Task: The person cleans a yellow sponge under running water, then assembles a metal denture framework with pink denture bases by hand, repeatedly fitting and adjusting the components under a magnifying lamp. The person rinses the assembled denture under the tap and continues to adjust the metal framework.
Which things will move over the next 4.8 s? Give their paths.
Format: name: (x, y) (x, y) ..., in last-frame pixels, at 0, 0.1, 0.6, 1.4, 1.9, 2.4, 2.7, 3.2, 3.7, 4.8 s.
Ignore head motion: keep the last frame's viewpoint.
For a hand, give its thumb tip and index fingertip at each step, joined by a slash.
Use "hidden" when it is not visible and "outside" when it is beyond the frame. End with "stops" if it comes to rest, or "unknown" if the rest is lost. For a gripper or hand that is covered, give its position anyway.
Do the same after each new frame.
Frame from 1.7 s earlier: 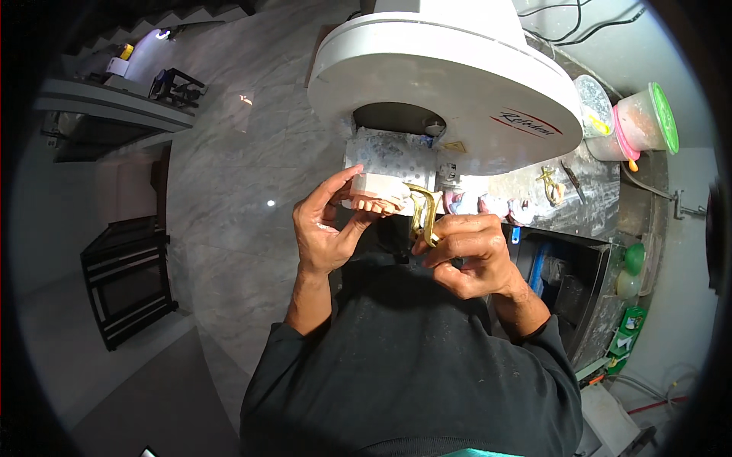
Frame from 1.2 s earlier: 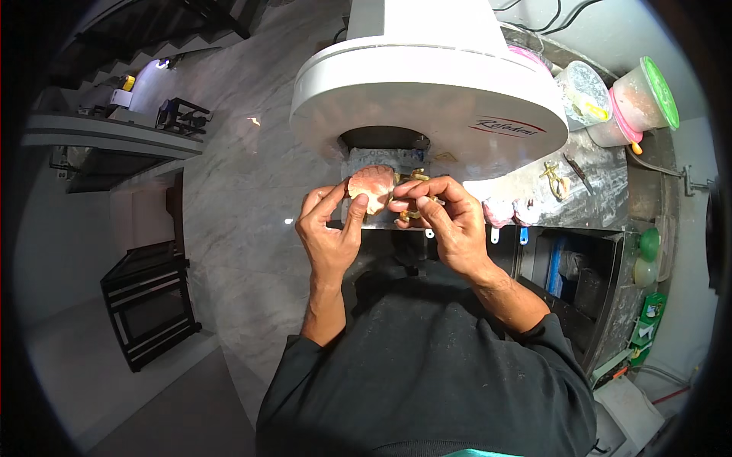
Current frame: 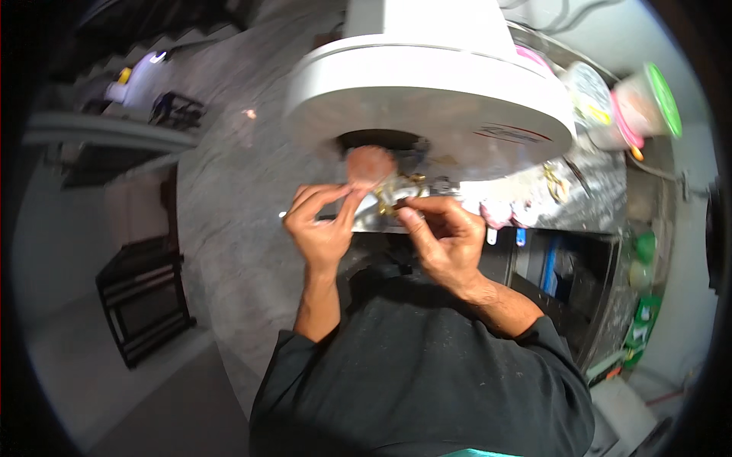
pink full-arch dental cast on brass articulator half: (379, 175) (380, 195) (544, 202) (533, 171) stops
pink and white dental cast on brass articulator half with hinge pin: (555, 182) (555, 182) (555, 182) (555, 182) (553, 181) (555, 182) (566, 186) (517, 220) (389, 203) (372, 177)
left hand: (358, 193)/(346, 188) (362, 212)/(349, 208) (303, 225)/(307, 234) (319, 226)/(318, 232) (330, 221)/(327, 229) (342, 218)/(337, 229) (329, 220)/(327, 229) (423, 269)/(409, 235) (382, 207)/(370, 184) (349, 206)/(336, 198)
right hand: (405, 214)/(409, 205) (411, 225)/(415, 218) (566, 214)/(567, 212) (545, 167)/(544, 153) (544, 170)/(545, 161) (548, 166)/(559, 165) (573, 174)/(577, 174) (532, 221)/(541, 215) (380, 246)/(396, 233) (376, 236)/(370, 199)

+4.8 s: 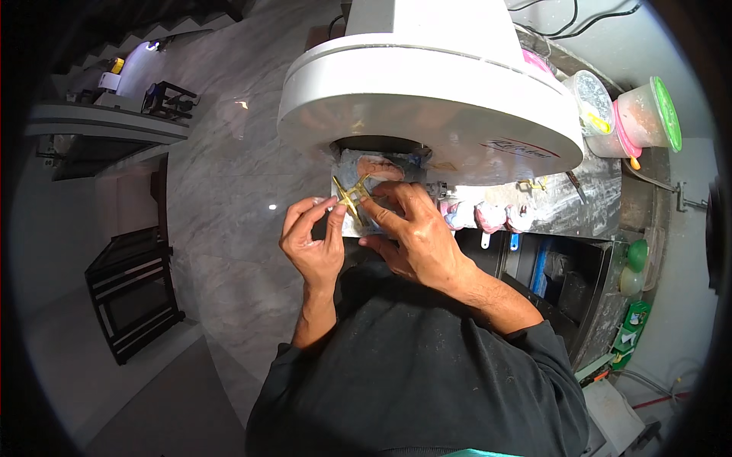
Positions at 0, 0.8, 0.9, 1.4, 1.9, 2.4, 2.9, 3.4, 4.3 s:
pink and white dental cast on brass articulator half with hinge pin: (371, 179) (379, 166) (379, 165) (378, 164) (377, 164) (377, 164) (377, 163) (377, 163) (369, 169)
left hand: (344, 206)/(330, 197) (347, 188)/(338, 181) (347, 188)/(339, 180) (343, 186)/(334, 178) (341, 184)/(332, 177) (341, 182)/(331, 175) (339, 182)/(330, 174) (339, 185)/(331, 178) (357, 213)/(344, 202)
right hand: (370, 239)/(367, 201) (362, 217)/(369, 182) (363, 216)/(370, 181) (360, 214)/(369, 182) (357, 215)/(368, 182) (356, 214)/(368, 181) (355, 214)/(367, 179) (357, 215)/(368, 183) (376, 220)/(364, 191)

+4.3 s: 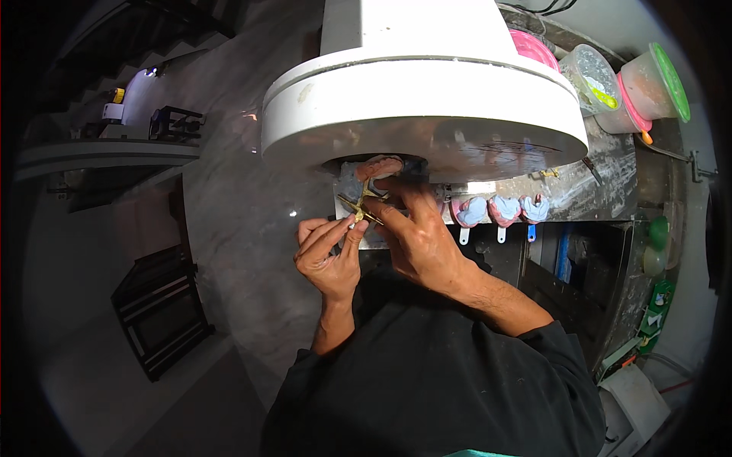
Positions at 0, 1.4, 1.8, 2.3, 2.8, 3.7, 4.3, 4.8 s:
pink and white dental cast on brass articulator half with hinge pin: (373, 178) (381, 170) (382, 171) (387, 180) (393, 211) (377, 197) (380, 171) (382, 171)
left hand: (366, 223)/(351, 214) (350, 196)/(335, 198) (347, 195)/(334, 195) (361, 211)/(343, 209) (395, 265)/(383, 263) (375, 248)/(360, 238) (354, 202)/(341, 193) (348, 197)/(335, 190)
right hand: (385, 228)/(369, 202) (365, 226)/(368, 191) (362, 226)/(368, 190) (377, 230)/(374, 201) (390, 244)/(391, 237) (382, 241)/(370, 222) (364, 212)/(368, 187) (359, 220)/(366, 183)

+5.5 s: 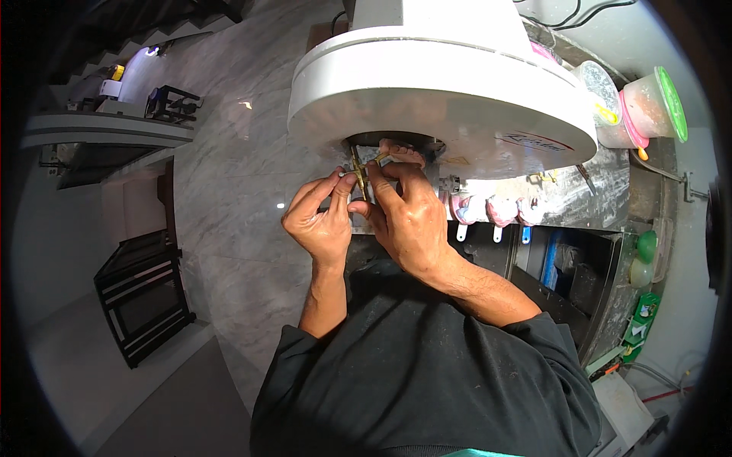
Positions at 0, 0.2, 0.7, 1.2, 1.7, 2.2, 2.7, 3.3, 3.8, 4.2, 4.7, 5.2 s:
pink full-arch dental cast on brass articulator half: (541, 177) (541, 177) (541, 177) (541, 177) (541, 177) (541, 177) (541, 177) (541, 177) (541, 177) (541, 177) (541, 177) (542, 150)
pink and white dental cast on brass articulator half with hinge pin: (391, 158) (391, 158) (391, 157) (388, 159) (386, 181) (429, 219) (493, 229) (530, 230) (511, 210) (510, 185) (510, 173) (504, 161)
left hand: (351, 177)/(337, 169) (351, 177)/(337, 169) (351, 182)/(341, 177) (355, 194)/(344, 189) (392, 239)/(381, 235) (439, 306)/(391, 262) (467, 253)/(461, 204) (523, 194)/(533, 190) (502, 186)/(508, 191) (521, 181)/(516, 170) (518, 172)/(512, 165) (509, 158)/(507, 160)
right hand: (356, 206)/(370, 166) (356, 206)/(370, 167) (364, 208)/(371, 170) (377, 211)/(369, 177) (398, 228)/(378, 195) (425, 271)/(446, 242) (527, 276)/(517, 222) (525, 250)/(539, 231) (543, 163)/(542, 155) (605, 146)/(606, 142) (682, 172)/(682, 170) (685, 167)/(683, 166)

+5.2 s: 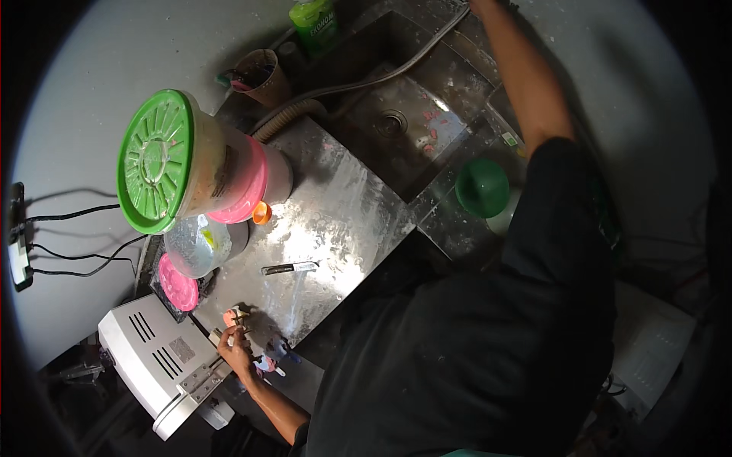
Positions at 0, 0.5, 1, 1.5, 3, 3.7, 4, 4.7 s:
pink full-arch dental cast on brass articulator half: (233, 318) (291, 251) (372, 135) (416, 79) (420, 69) (419, 92) (422, 88) (411, 54)
pink and white dental cast on brass articulator half with hinge pin: (234, 339) (268, 279) (322, 196) (385, 115) (418, 96) (412, 106) (418, 104) (413, 79)
left hand: (239, 327)/(240, 328) (301, 275)/(299, 273) (379, 164)/(377, 156) (374, 86)/(374, 94) (411, 65)/(425, 62) (407, 84)/(424, 81) (413, 67)/(431, 69) (397, 41)/(422, 47)
right hand: outside (501, 10)/(511, 9) (404, 83)/(402, 88) (408, 57)/(406, 62) (414, 66)/(418, 44) (421, 64)/(421, 62) (415, 60)/(421, 59) (412, 46)/(408, 41)

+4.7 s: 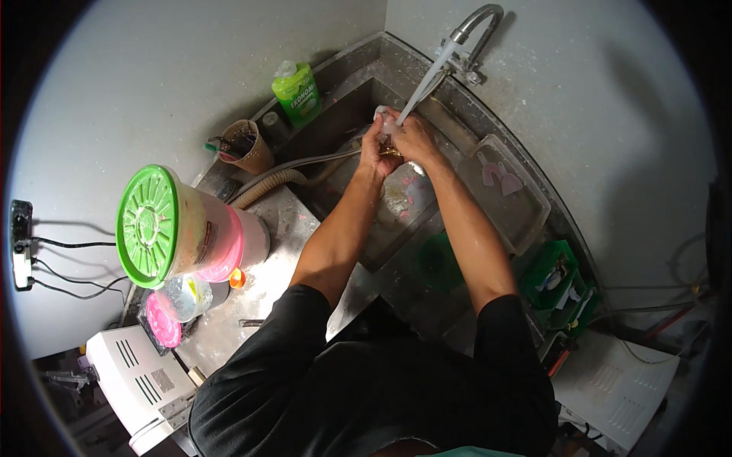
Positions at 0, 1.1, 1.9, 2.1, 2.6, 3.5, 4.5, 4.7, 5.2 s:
pink full-arch dental cast on brass articulator half: (388, 126) (379, 143) (369, 157) (357, 160) (354, 164) (382, 130) (377, 165) (369, 164) (354, 156)
pink and white dental cast on brass articulator half with hinge pin: (389, 151) (381, 163) (359, 181) (351, 186) (353, 190) (385, 149) (378, 180) (369, 187) (351, 180)
chrome tap handle: (474, 78) (481, 78) stops
left hand: (375, 113)/(400, 118) (372, 135)/(383, 140) (344, 146)/(369, 147) (336, 150)/(360, 152) (327, 153)/(359, 158) (363, 117)/(385, 124) (368, 148)/(369, 160) (351, 149)/(363, 160) (331, 151)/(355, 152)
right hand: (388, 118)/(386, 112) (478, 69)/(479, 69) (364, 178)/(364, 132) (353, 168)/(356, 137) (431, 110)/(451, 102) (403, 111)/(401, 111) (466, 82)/(474, 70) (476, 73)/(479, 72) (350, 158)/(361, 134)

